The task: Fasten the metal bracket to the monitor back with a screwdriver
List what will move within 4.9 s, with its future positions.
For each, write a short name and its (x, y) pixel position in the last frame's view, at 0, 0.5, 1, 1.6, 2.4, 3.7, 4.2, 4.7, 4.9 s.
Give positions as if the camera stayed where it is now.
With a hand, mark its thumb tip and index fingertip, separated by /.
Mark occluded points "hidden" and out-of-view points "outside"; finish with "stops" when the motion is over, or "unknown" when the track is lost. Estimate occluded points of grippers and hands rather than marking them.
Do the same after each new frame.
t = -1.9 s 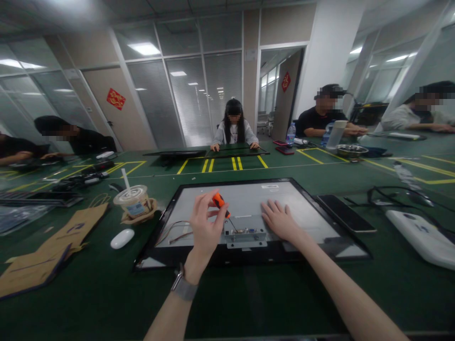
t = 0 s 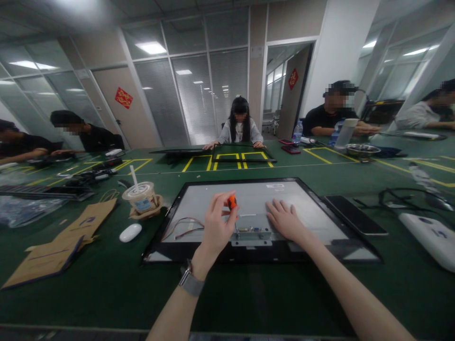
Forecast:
left hand: (236, 206)/(236, 194) (236, 206)/(236, 194) (236, 205)/(236, 204) (236, 206)/(240, 201) (228, 200)/(235, 193) (237, 204)/(240, 198) (239, 206)/(242, 196) (235, 204)/(239, 196) (236, 204)/(239, 198)

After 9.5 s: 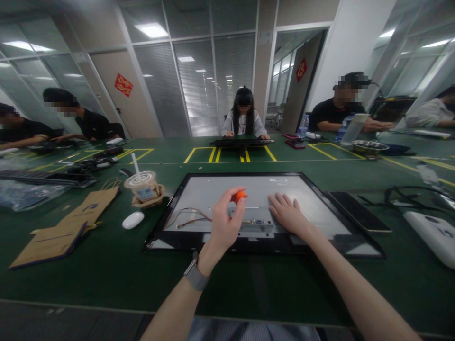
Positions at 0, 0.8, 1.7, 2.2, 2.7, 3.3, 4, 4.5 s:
left hand: (242, 199)/(245, 191) (242, 200)/(245, 191) (242, 199)/(245, 191) (235, 196)/(242, 192) (236, 196)/(242, 191) (234, 194)/(240, 187) stops

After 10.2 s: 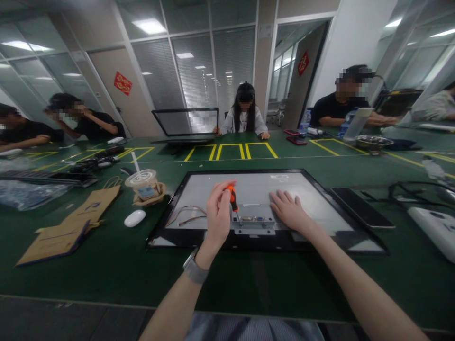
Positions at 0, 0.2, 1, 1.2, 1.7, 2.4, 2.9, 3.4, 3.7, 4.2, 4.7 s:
left hand: (227, 190)/(236, 184) (233, 191)/(236, 188) (228, 189)/(238, 186) (232, 190)/(239, 185) (227, 189)/(236, 185) (228, 187)/(236, 184) (235, 191)/(239, 186) stops

